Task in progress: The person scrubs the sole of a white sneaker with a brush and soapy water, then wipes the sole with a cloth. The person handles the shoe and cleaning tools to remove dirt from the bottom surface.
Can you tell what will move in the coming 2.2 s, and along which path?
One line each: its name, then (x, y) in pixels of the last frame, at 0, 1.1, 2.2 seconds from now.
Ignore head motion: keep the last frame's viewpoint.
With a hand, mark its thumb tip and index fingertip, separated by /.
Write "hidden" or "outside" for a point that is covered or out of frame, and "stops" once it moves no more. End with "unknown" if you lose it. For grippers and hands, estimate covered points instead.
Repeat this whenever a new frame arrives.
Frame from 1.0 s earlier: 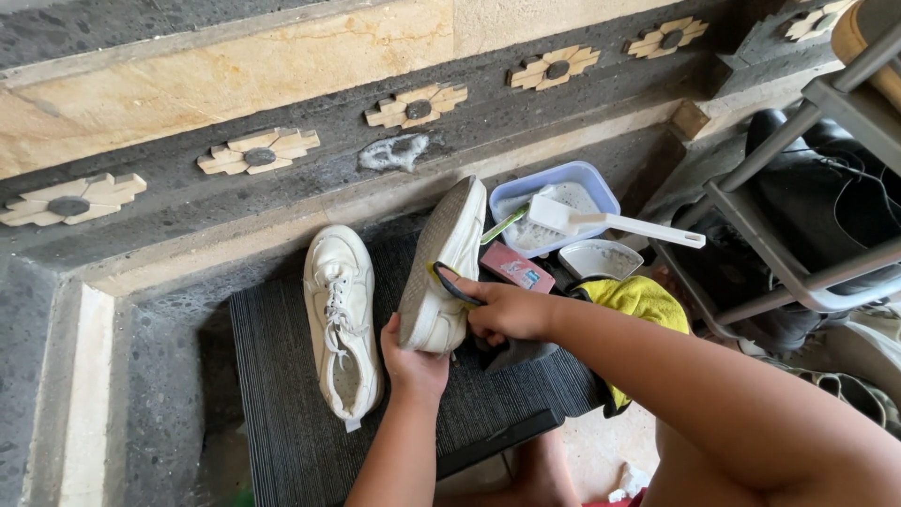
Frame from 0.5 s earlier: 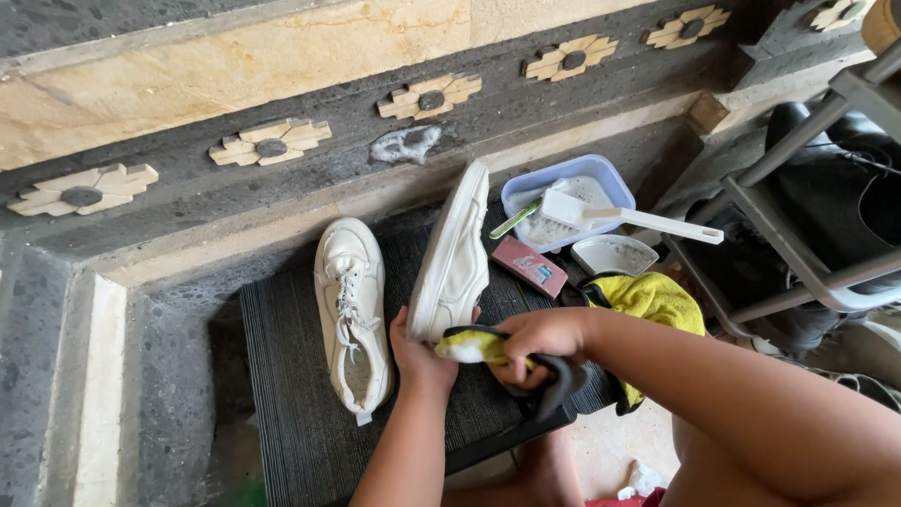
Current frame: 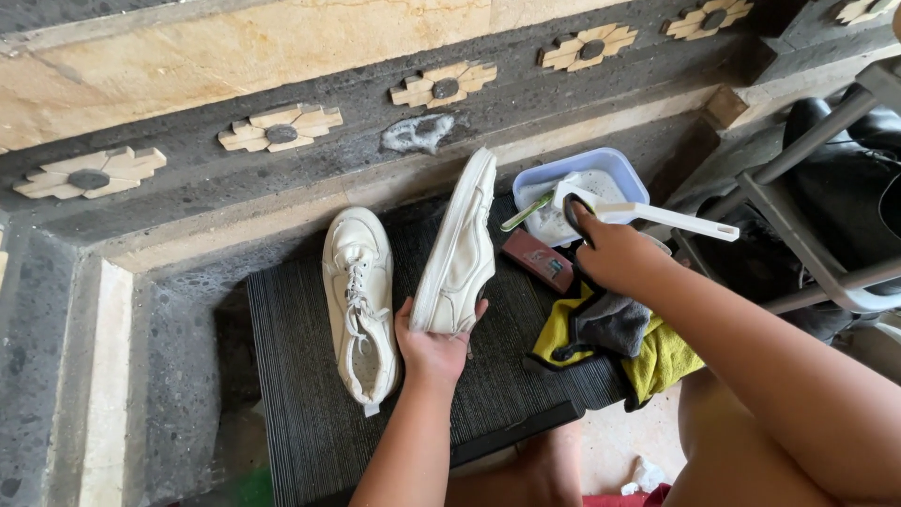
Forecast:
white sneaker: (458, 246) (455, 239) (410, 201)
yellow and gray cloth with black trim: (594, 321) (592, 338) (505, 342)
left hand: (405, 296)/(436, 277) (401, 286)/(430, 271) (439, 287)/(389, 253)
right hand: (581, 255)/(574, 210) (582, 283)/(558, 259) (455, 293)/(427, 266)

